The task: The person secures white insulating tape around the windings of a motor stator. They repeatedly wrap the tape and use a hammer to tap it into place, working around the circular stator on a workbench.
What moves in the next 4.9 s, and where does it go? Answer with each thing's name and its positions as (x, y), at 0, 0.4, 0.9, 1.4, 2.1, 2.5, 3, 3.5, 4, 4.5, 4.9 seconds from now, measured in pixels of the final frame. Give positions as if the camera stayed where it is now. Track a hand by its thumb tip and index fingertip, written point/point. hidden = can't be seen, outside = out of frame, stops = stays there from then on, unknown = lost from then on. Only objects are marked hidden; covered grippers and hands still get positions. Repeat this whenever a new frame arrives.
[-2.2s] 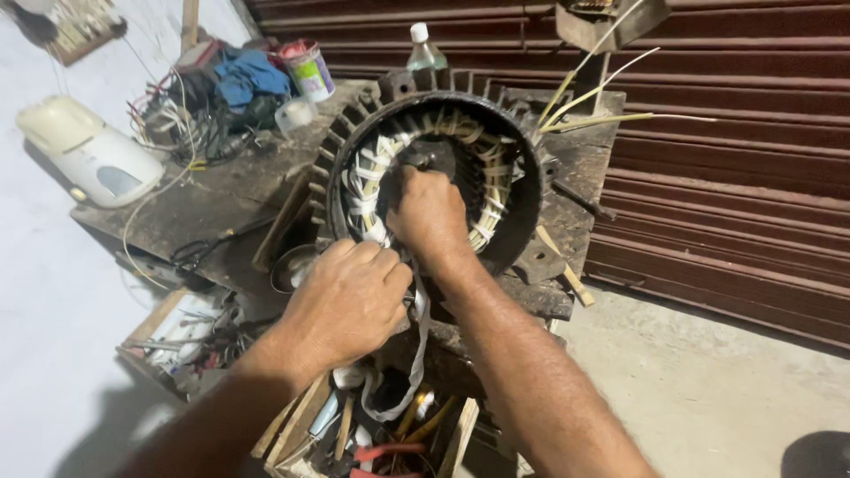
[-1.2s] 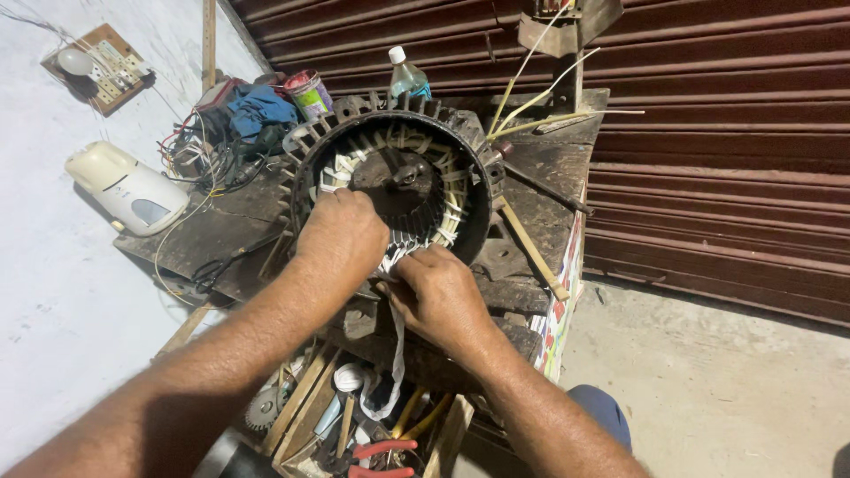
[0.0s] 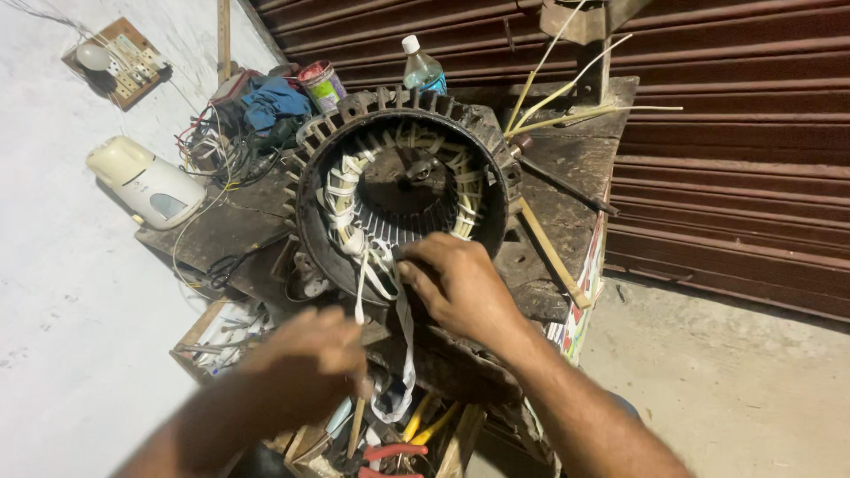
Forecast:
white insulating tape strip: (404, 316) (403, 313) (399, 314) (406, 313) (395, 313) (396, 320) (402, 337) (397, 321) (396, 301) stops
red-faced metal hammer: (568, 187) (568, 187) (568, 187) (568, 187) (568, 187) (568, 187) (568, 187) (568, 187) (561, 184) (647, 189) (454, 252)
left hand: (372, 384)/(358, 382) (344, 459)/(343, 427) (353, 445)/(362, 416) (327, 331)/(327, 318) (340, 264)/(362, 210) (349, 272)/(353, 222) (368, 304)/(367, 287) (374, 304)/(367, 295) (386, 310)/(378, 300) (379, 306)/(357, 301) (374, 315)/(356, 313)
right hand: (407, 272)/(402, 257) (370, 244)/(365, 229) (367, 254)/(371, 237) (376, 254)/(373, 237) (372, 262)/(373, 255) (386, 266)/(385, 249) (377, 272)/(383, 244) (403, 269)/(393, 246) (578, 191)/(582, 185) (614, 280)/(591, 269) (450, 339)/(461, 290)

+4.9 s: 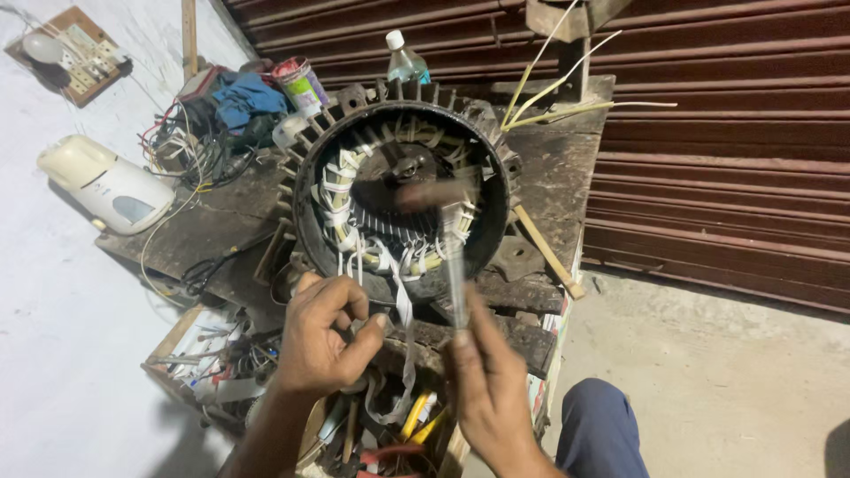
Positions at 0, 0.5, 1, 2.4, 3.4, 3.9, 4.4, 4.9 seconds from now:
white insulating tape strip: (402, 303) (402, 304) (396, 304) (398, 304) (402, 296) (407, 300) (406, 325) (402, 311)
red-faced metal hammer: (453, 252) (483, 239) (410, 281) (415, 261) (575, 181) (585, 251) hidden hidden
left hand: (378, 322)/(359, 322) (370, 321)/(345, 325) (365, 327)/(339, 335) (369, 333)/(336, 340) (388, 319)/(379, 292) (345, 262)/(362, 229) (380, 248)/(381, 198) (353, 265)/(356, 241)
right hand: (456, 342)/(463, 291) (473, 334)/(491, 287) (430, 358)/(424, 314) (423, 338)/(425, 293) (577, 245)/(586, 202) (565, 215)/(567, 200) (417, 277)/(418, 257) (416, 274)/(423, 262)

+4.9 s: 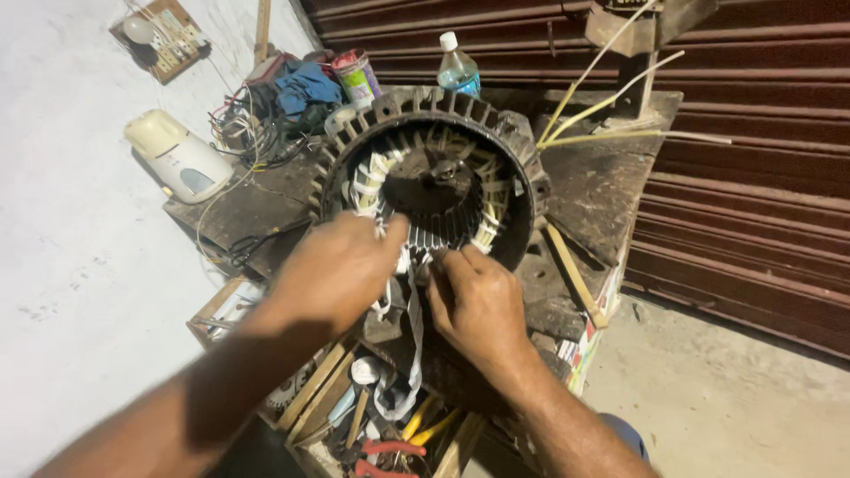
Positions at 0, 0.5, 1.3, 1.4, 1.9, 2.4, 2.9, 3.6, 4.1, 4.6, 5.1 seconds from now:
white insulating tape strip: (413, 308) (416, 309) (418, 323) (419, 321) (413, 320) (416, 323) (423, 323) (404, 328) (412, 297) (400, 300) (388, 310)
red-faced metal hammer: hidden hidden hidden hidden hidden hidden hidden hidden (618, 215) (691, 230) (423, 274)
left hand: (373, 256)/(380, 233) (371, 269)/(362, 265) (374, 252)/(366, 242) (372, 245)/(366, 234) (361, 258)/(361, 243) (365, 253)/(362, 254) (393, 257)/(389, 258) (359, 261)/(357, 272) (411, 240)/(388, 237) (399, 201)/(372, 228) (382, 177)/(365, 218)
right hand: (432, 275)/(440, 263) (414, 265)/(423, 255) (402, 256)/(407, 228) (397, 252)/(404, 233) (391, 256)/(393, 241) (397, 255)/(397, 235) (405, 257)/(406, 237) (374, 253)/(397, 236) (607, 224)/(620, 216) (656, 290)/(640, 300) (474, 329)/(462, 296)

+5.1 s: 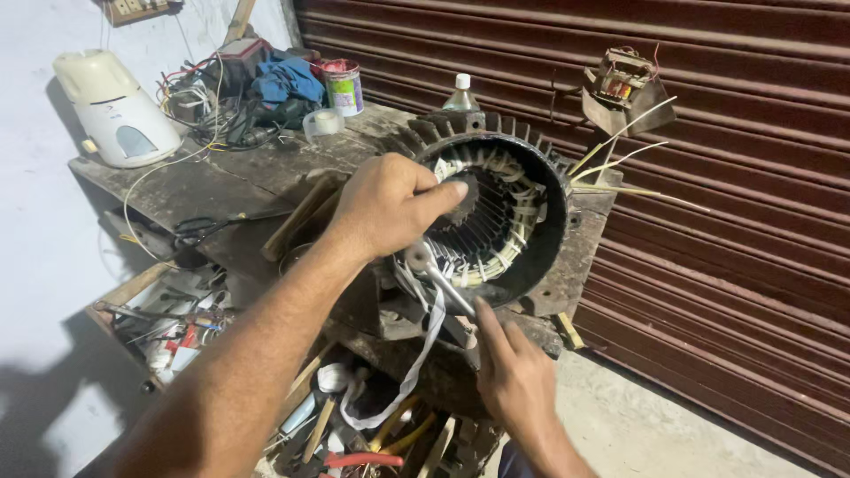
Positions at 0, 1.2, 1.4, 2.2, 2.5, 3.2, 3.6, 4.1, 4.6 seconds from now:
red-faced metal hammer: (446, 285) (457, 287) (458, 291) (492, 287) (549, 272) (546, 267) (558, 260) (476, 279) (589, 256)
left hand: (457, 188)/(423, 223) (449, 176)/(416, 226) (462, 193)/(422, 230) (398, 288)/(381, 306) (400, 296)/(385, 312) (401, 293)/(385, 307) (400, 292)/(386, 304) (407, 291)/(388, 309) (434, 312)/(421, 313)
right hand: (488, 341)/(486, 309) (487, 339)/(487, 305) (481, 348)/(484, 313) (467, 340)/(454, 313) (504, 337)/(498, 292) (508, 327)/(509, 284) (521, 333)/(519, 290) (469, 324)/(447, 298) (583, 293)/(578, 275)

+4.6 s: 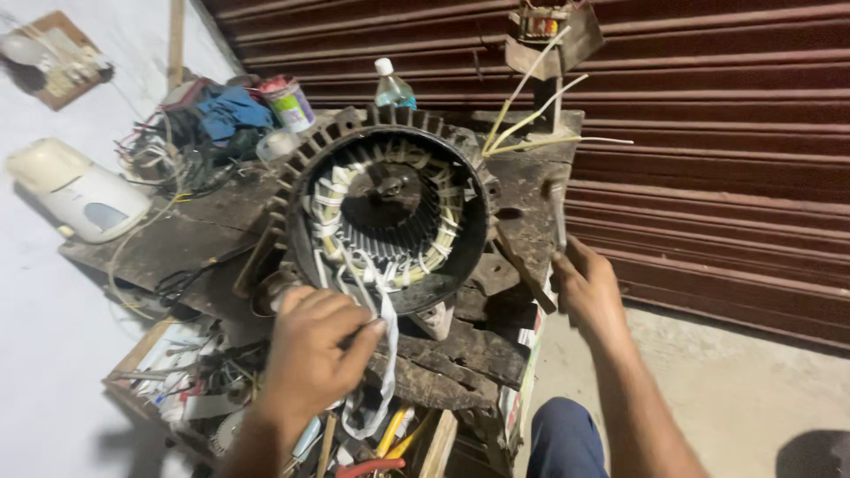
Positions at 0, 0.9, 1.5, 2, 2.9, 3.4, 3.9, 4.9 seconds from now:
white insulating tape strip: (388, 313) (401, 329) (341, 262) (397, 332) (405, 330) (404, 322) stops
left hand: (377, 324)/(366, 328) (355, 301)/(343, 316) (413, 279)/(399, 282) (348, 317)/(337, 329) (346, 313)/(340, 302) (348, 309)/(341, 300) (348, 310)/(336, 279) (357, 296)/(338, 255)
right hand: (558, 259)/(552, 240) (363, 263)/(354, 232) (329, 262)/(350, 232) (351, 260)/(360, 236) (357, 244)/(363, 237) (358, 246)/(366, 236) (363, 246)/(370, 235) (370, 248)/(370, 242)

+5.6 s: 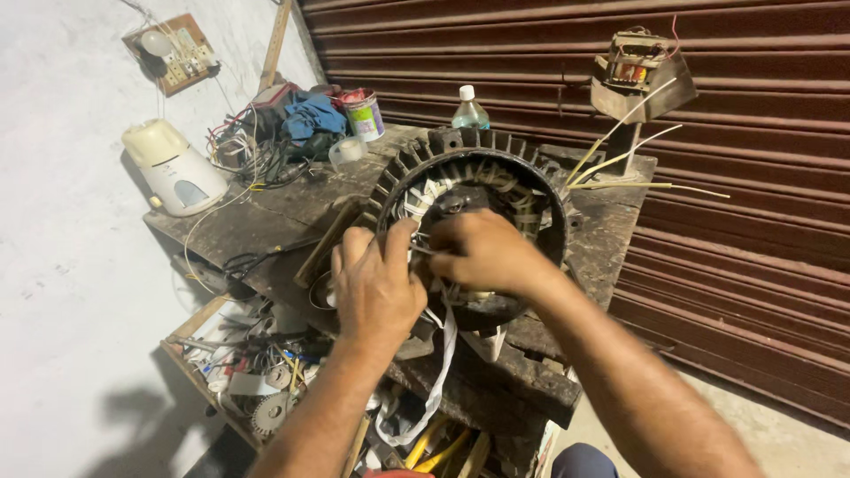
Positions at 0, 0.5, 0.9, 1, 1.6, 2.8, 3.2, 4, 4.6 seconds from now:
white insulating tape strip: (449, 325) (447, 323) (448, 326) (449, 322) (461, 310) (440, 313) stops
red-faced metal hammer: hidden hidden hidden hidden (584, 257) (478, 290) (473, 319) (463, 294) (479, 305)
finned motor stator: (469, 226) (469, 226) (469, 226) (469, 226) (469, 226) (467, 223) (472, 225) (464, 221) (465, 208)
left hand: (409, 262)/(410, 222) (396, 250)/(406, 217) (389, 254)/(403, 223) (394, 264)/(413, 221) (416, 255)/(440, 224) (476, 213)/(482, 199) (493, 218)/(505, 202) (515, 192)/(513, 169) (451, 262)/(447, 235)
right hand: (438, 262)/(440, 253) (459, 236)/(459, 242) (434, 241)/(435, 255) (439, 239)/(442, 246) (577, 262)/(594, 252) (491, 349)/(490, 312) (487, 354)/(493, 331) (468, 297)/(448, 266) (476, 358)/(451, 372)

